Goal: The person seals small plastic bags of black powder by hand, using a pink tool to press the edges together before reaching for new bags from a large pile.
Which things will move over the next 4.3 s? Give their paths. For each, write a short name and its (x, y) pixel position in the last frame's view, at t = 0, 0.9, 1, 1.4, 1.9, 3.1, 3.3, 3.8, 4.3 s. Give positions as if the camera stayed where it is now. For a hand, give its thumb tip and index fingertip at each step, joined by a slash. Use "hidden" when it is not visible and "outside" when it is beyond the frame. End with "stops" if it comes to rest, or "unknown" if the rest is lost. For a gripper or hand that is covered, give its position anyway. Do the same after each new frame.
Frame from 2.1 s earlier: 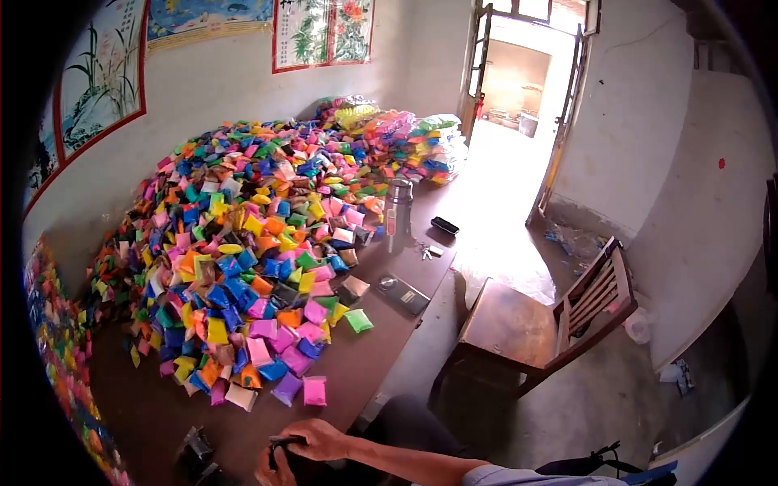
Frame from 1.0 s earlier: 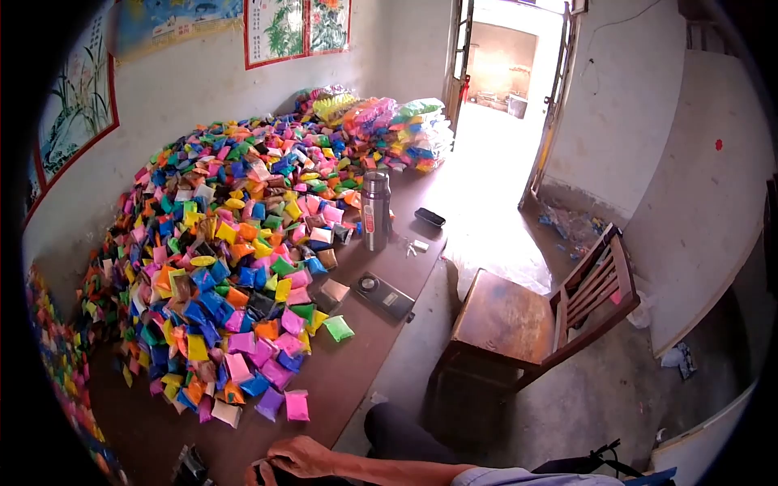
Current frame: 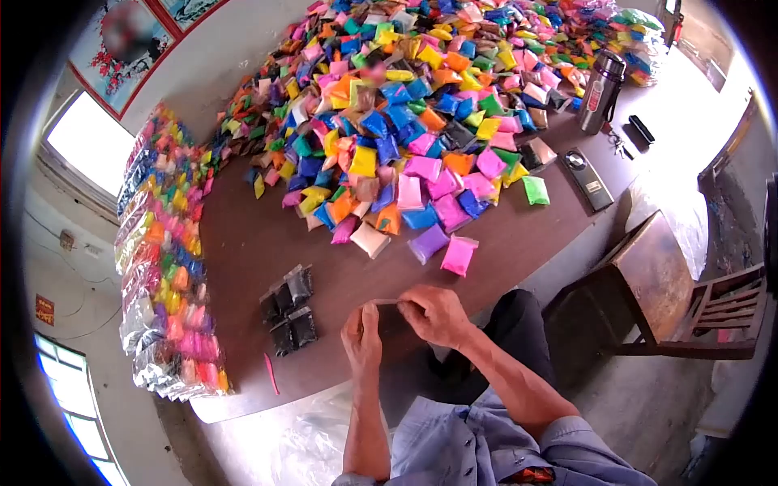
left hand: (373, 307)/(377, 308) (385, 309)/(380, 317) (387, 308)/(382, 315) (391, 311)/(384, 313) (393, 312)/(386, 315) (385, 309)/(382, 309) stops

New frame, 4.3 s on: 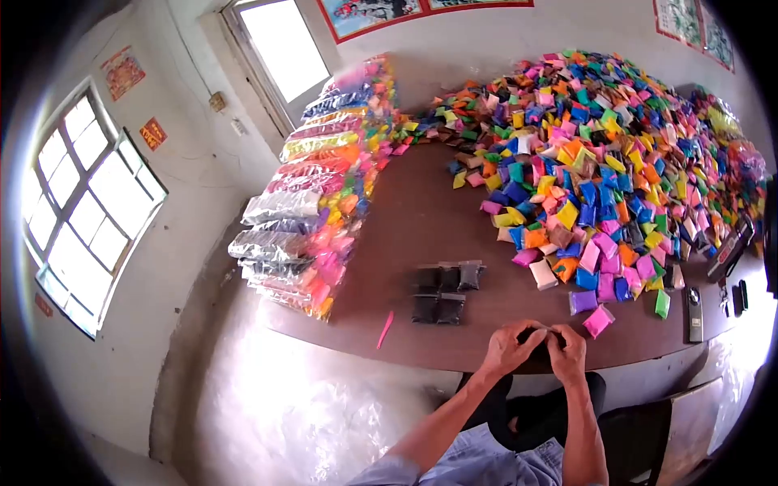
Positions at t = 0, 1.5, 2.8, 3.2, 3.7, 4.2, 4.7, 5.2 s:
left hand: (538, 331)/(538, 323) (541, 333)/(538, 325) (545, 339)/(532, 338) (540, 340)/(530, 338) (540, 338)/(533, 335) (541, 339)/(531, 335) (539, 336)/(536, 332) (541, 333)/(539, 329)

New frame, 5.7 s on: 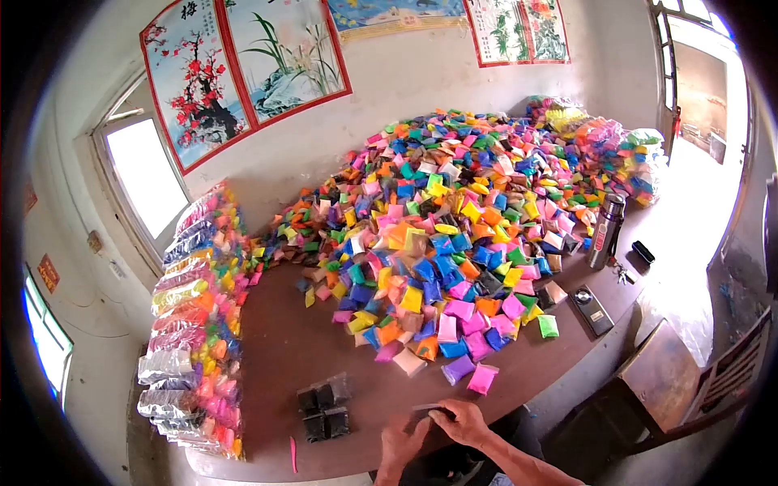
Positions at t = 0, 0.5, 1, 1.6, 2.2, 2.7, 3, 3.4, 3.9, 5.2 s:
left hand: (425, 420)/(419, 414) (423, 418)/(416, 414) (423, 421)/(414, 422) (423, 418)/(421, 411) (422, 419)/(421, 412) (419, 416)/(415, 415) (420, 415)/(418, 414) (417, 416)/(415, 413) (420, 417)/(419, 414) (412, 411)/(408, 415)

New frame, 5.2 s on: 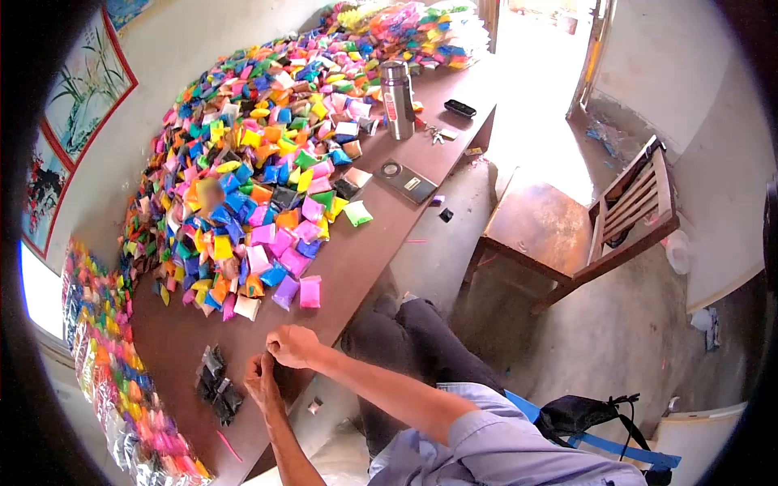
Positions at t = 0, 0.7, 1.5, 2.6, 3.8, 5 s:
small clear bag of black powder: (269, 354) (251, 356) (261, 350) stops
left hand: (265, 354)/(269, 358) (246, 360)/(256, 354) (267, 358)/(269, 364) (260, 359)/(269, 369) stops
right hand: (273, 345)/(271, 347) (256, 352)/(258, 353) (267, 349)/(265, 343) stops

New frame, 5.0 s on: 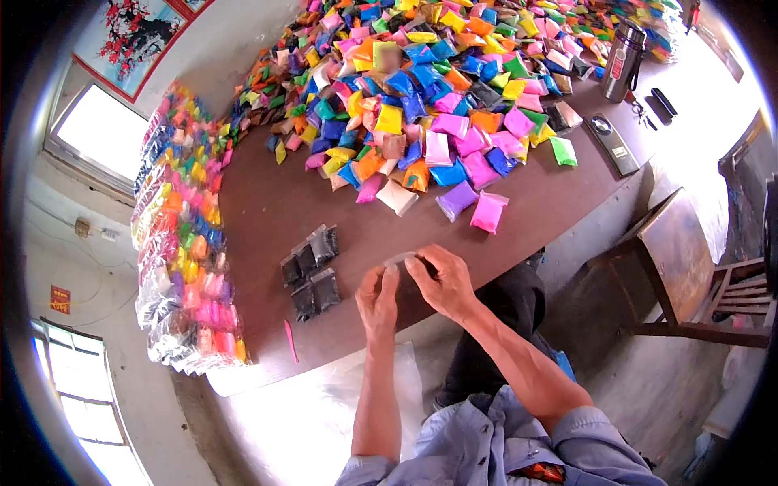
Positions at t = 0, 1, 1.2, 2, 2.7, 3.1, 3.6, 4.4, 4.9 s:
right hand: (414, 262)/(413, 254) (417, 254)/(419, 248) (416, 257)/(417, 249) (411, 261)/(414, 247) (414, 258)/(415, 245) (412, 263)/(412, 251) (411, 266)/(410, 258) (409, 267)/(410, 261) (405, 278)/(407, 269)

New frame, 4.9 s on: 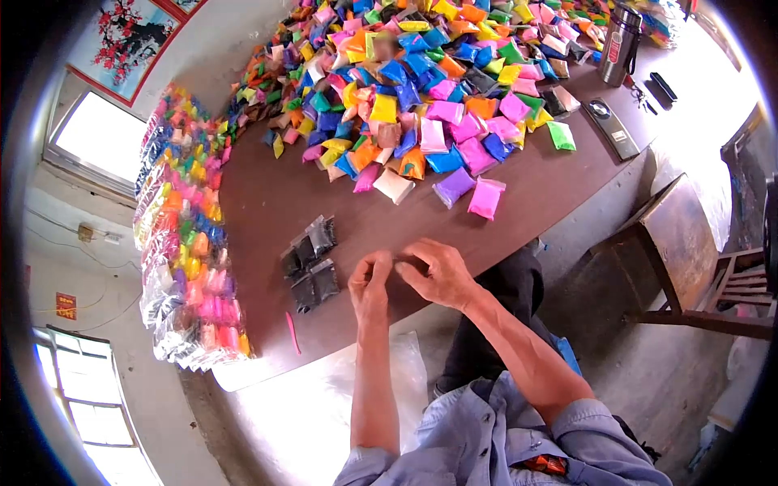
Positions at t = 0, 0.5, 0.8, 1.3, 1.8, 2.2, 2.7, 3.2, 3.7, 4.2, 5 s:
small clear bag of black powder: (400, 260) (396, 261) (393, 256) (420, 256) (425, 256) stops
thin pink plastic tool: (293, 333) (293, 333) (293, 333) (291, 325) (291, 327) (421, 266) (425, 255) (423, 246) (414, 259) (425, 269) (409, 262)
left hand: (388, 258)/(390, 252) (381, 263)/(386, 260) (314, 317)/(310, 312) (290, 335)/(287, 333) (293, 340)/(294, 343) (410, 279)/(408, 276) (413, 263)/(409, 260) (410, 253)/(407, 255) (403, 271)/(400, 271) (410, 283)/(406, 283) (404, 276)/(399, 277)
right hand: (402, 267)/(403, 257) (407, 258)/(408, 249) (406, 258)/(408, 250) (427, 277)/(425, 265) (436, 279)/(435, 266) (438, 286)/(435, 269) (439, 279)/(438, 266) (441, 279)/(438, 266) (443, 277)/(439, 267) stops

